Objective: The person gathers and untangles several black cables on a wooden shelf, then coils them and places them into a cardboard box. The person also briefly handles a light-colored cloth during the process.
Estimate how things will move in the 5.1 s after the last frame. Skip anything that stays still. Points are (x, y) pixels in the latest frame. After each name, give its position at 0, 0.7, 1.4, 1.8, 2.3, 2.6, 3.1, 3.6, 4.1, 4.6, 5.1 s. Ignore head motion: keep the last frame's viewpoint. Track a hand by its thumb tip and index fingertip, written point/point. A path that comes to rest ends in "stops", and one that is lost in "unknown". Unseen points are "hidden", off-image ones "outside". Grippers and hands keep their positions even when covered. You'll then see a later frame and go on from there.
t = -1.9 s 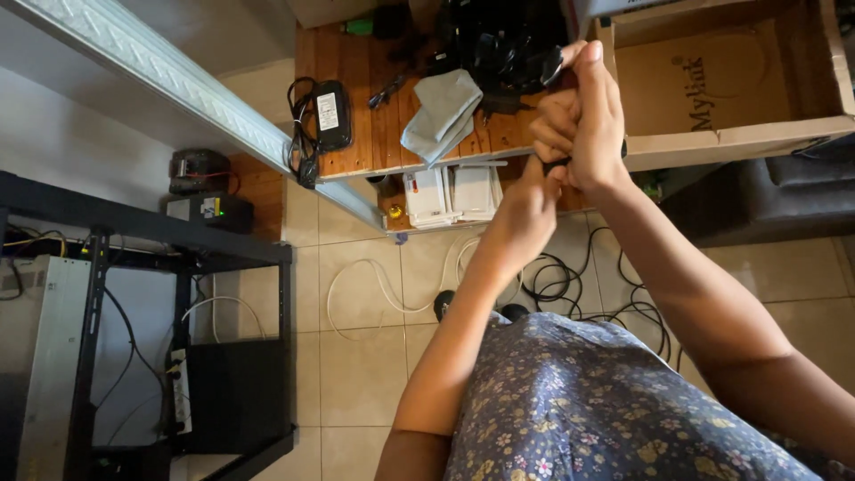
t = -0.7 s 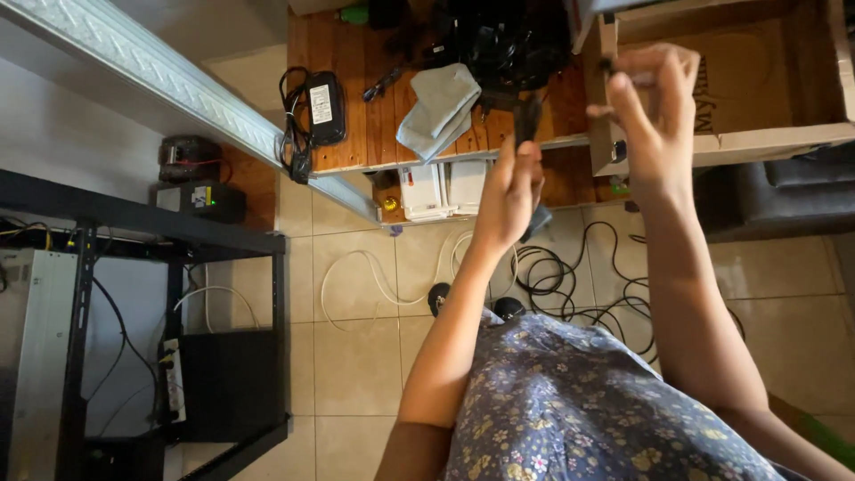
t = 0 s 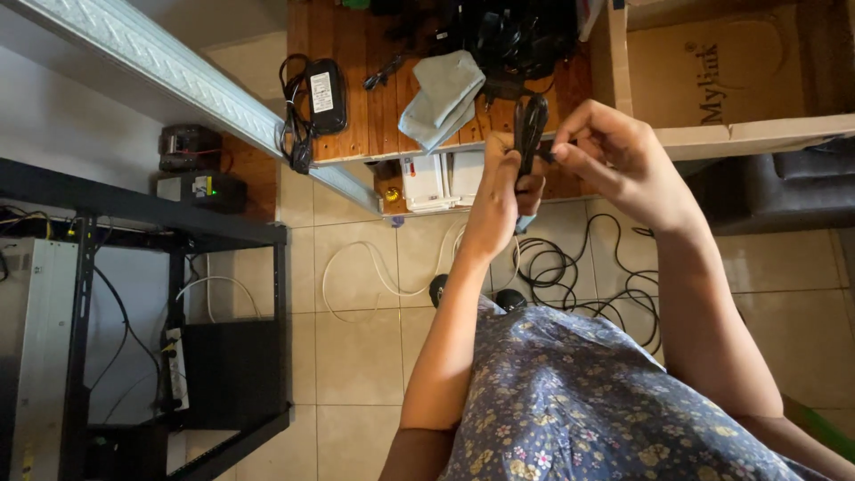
black power adapter with coiled cable: (529, 136) (541, 122) (522, 124) (512, 136) (536, 151) (545, 149) (556, 140) (568, 112) (548, 84) (553, 93) (582, 68)
left hand: (514, 151)/(522, 157) (524, 145)/(530, 149) (499, 132)/(509, 149) (481, 141)/(490, 161) (502, 152)/(508, 166) (517, 141)/(551, 123) (533, 130)/(557, 154) (568, 150)/(561, 121) (532, 114)/(535, 101) (533, 114)/(542, 118) (544, 101)/(569, 110)
right hand: (557, 154)/(562, 151) (536, 139)/(564, 140) (534, 139)/(551, 146) (523, 151)/(545, 159) (529, 174)/(562, 154) (551, 172)/(587, 172) (554, 161)/(587, 163) (565, 125)/(592, 138) (546, 104)/(567, 112) (555, 108)/(577, 116) (576, 91)/(596, 86)

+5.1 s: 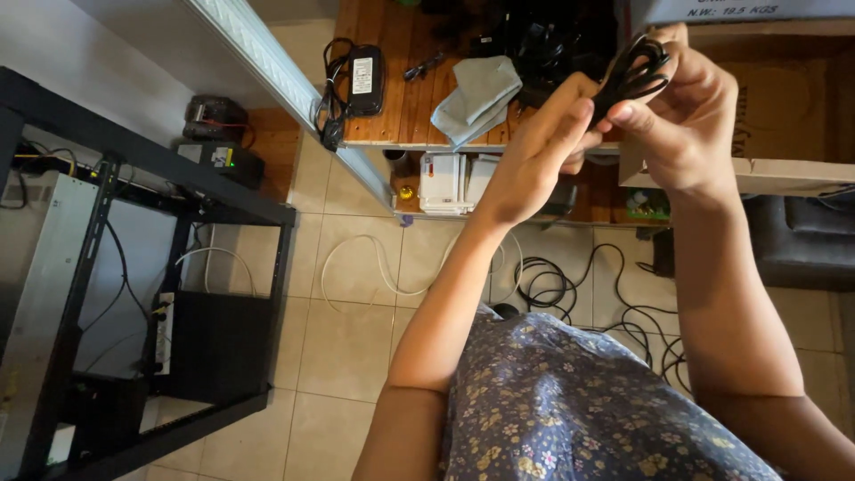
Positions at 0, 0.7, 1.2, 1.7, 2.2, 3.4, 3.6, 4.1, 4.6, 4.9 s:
black power adapter with coiled cable: (620, 83) (622, 113) (579, 125) (559, 100) (510, 59) (531, 70) (517, 75) (514, 70) (533, 76) (551, 84)
left hand: (580, 106)/(600, 122) (580, 125)/(591, 165) (545, 136)/(572, 132) (540, 146)/(533, 126) (491, 92)/(491, 82) (502, 89)/(511, 117) (494, 88)/(495, 117) (501, 87)/(524, 94) (500, 78)/(513, 106) (533, 78)/(524, 118)
right hand: (610, 105)/(630, 103) (615, 142)/(631, 131) (573, 142)/(591, 150) (545, 109)/(559, 116) (502, 75)/(517, 89) (520, 72)/(519, 71) (506, 72)/(513, 75) (507, 62)/(502, 63) (537, 88)/(519, 91) (551, 83)/(532, 87)

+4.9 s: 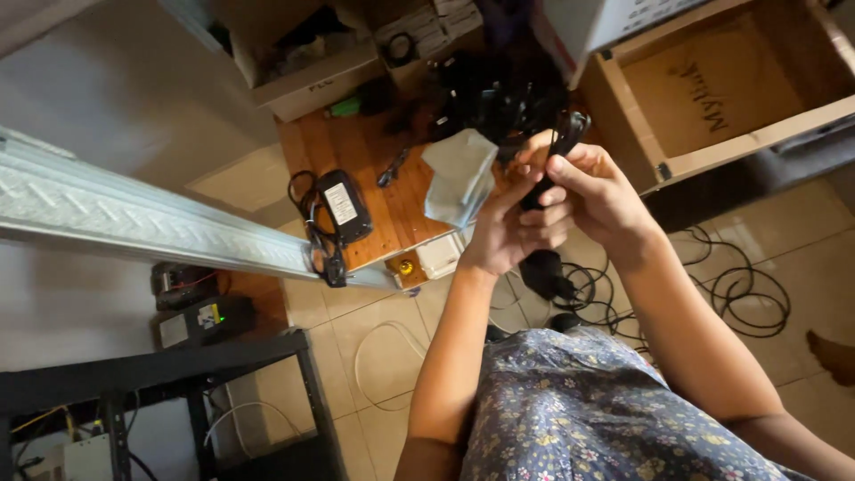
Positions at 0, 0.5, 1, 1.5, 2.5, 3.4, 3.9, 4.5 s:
black power adapter with coiled cable: (553, 160) (603, 143) (604, 150) (600, 145) (625, 171) (619, 173) (536, 170) (486, 180)
left hand: (532, 161)/(543, 202) (580, 180)/(600, 187) (580, 185)/(615, 183) (589, 183)/(608, 178) (598, 189)/(624, 209) (598, 196)/(608, 206) (552, 186)/(552, 171) (484, 179)/(489, 165)
right hand: (552, 159)/(531, 166) (599, 147)/(583, 152) (626, 144)/(583, 141) (616, 139)/(590, 151) (644, 162)/(614, 168) (634, 154)/(613, 173) (556, 210)/(539, 176) (516, 217)/(508, 186)

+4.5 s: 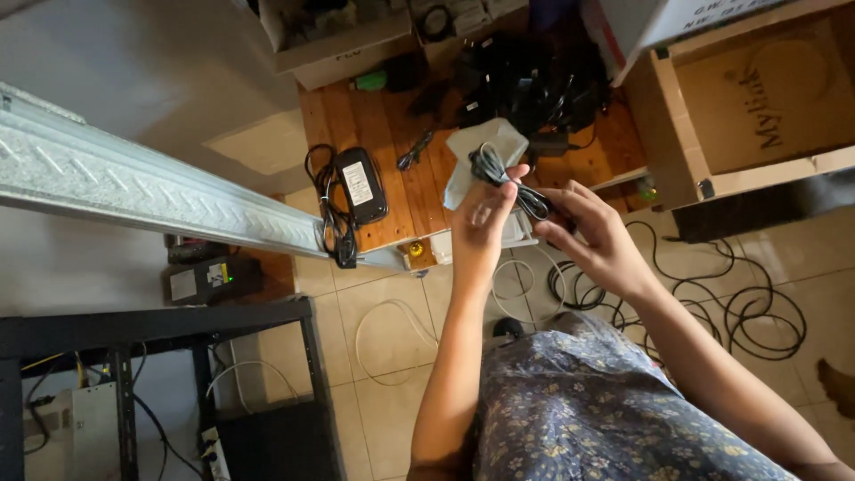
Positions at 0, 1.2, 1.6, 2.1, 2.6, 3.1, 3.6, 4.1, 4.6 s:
black power adapter with coiled cable: (512, 186) (583, 196) (642, 187) (711, 156) (738, 78) (678, 124) (640, 139) (613, 156) (633, 164)
left hand: (509, 186)/(516, 170) (578, 184)/(594, 204) (636, 177)/(658, 187) (693, 167)/(678, 135) (662, 224)/(653, 173) (651, 218)/(639, 178) (666, 221)/(653, 173) (665, 218)/(652, 172) (662, 221)/(644, 179)
right hand: (539, 229)/(534, 194) (607, 226)/(592, 240) (676, 218)/(651, 239) (753, 172)/(726, 163) (751, 71)/(725, 70) (689, 117)/(676, 120) (647, 131)/(641, 140) (614, 143)/(611, 133) (652, 138)/(638, 131)

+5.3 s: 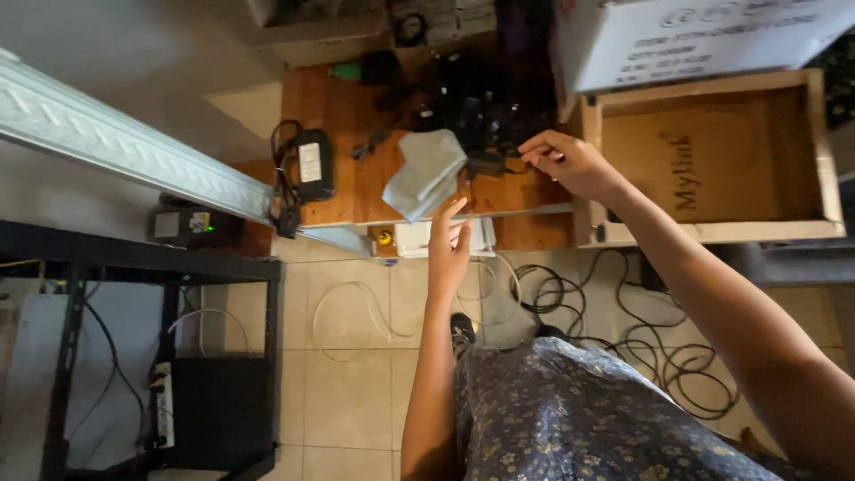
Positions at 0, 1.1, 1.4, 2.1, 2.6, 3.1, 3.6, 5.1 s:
black power adapter with bundled cable and barrel plug: (371, 142) (371, 142) (385, 125) (278, 108) (300, 131) (357, 159) (429, 180) (542, 283)
left hand: (468, 222)/(461, 200) (395, 160)/(388, 137) (407, 155)/(404, 155) (361, 135)/(374, 119) (420, 177)/(428, 164) (434, 192)/(448, 180) (468, 205)/(481, 185) (527, 235)/(536, 227)
right hand: (534, 159)/(525, 148) (515, 200)/(508, 188) (510, 207)/(502, 195) (436, 190)/(431, 169) (416, 186)/(426, 164) (457, 178)/(462, 180) (516, 213)/(493, 214) (546, 267)/(540, 271)

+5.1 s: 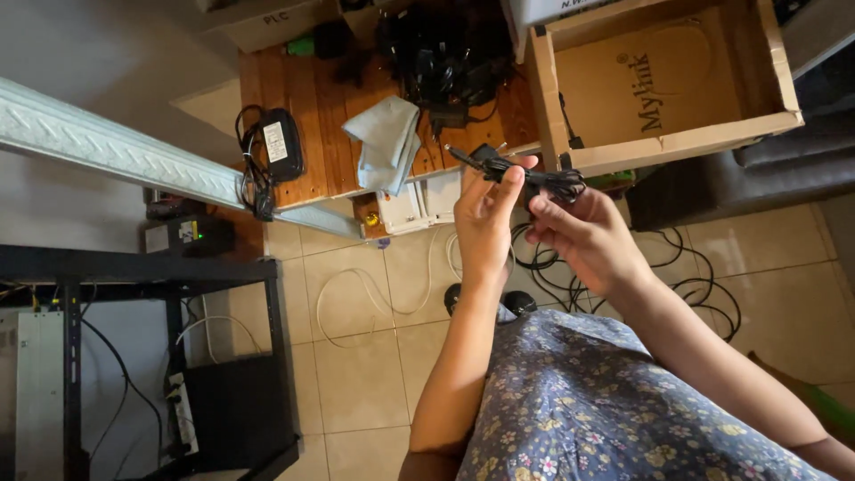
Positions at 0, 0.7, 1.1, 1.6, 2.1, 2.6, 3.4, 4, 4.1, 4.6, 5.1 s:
black power adapter with bundled cable and barrel plug: (529, 175) (534, 206) (542, 218) (535, 233) (537, 243) (522, 237) (423, 200) (390, 190) (388, 188) (396, 185) (397, 183)
small black cable tie: hidden (581, 204) (590, 200) (561, 226) (554, 234) (528, 244) (503, 177) (489, 133) (488, 133) (514, 132) (507, 124)
left hand: (518, 169)/(526, 161) (534, 202)/(537, 195) (551, 218)/(552, 209) (533, 223)/(537, 223) (545, 246)/(541, 241) (510, 242)/(513, 240) (417, 193)/(434, 195) (389, 178)/(406, 182) (386, 177)/(404, 181) (395, 175)/(412, 182) (397, 172)/(417, 180)
right hand: (542, 201)/(537, 207) (605, 197)/(596, 208) (615, 190)/(610, 197) (570, 235)/(561, 219) (563, 237)/(560, 238) (555, 239)/(534, 236) (519, 175)/(522, 170) (498, 128)/(505, 121) (495, 125)/(507, 120) (520, 131)/(516, 124) (506, 137)/(509, 118)

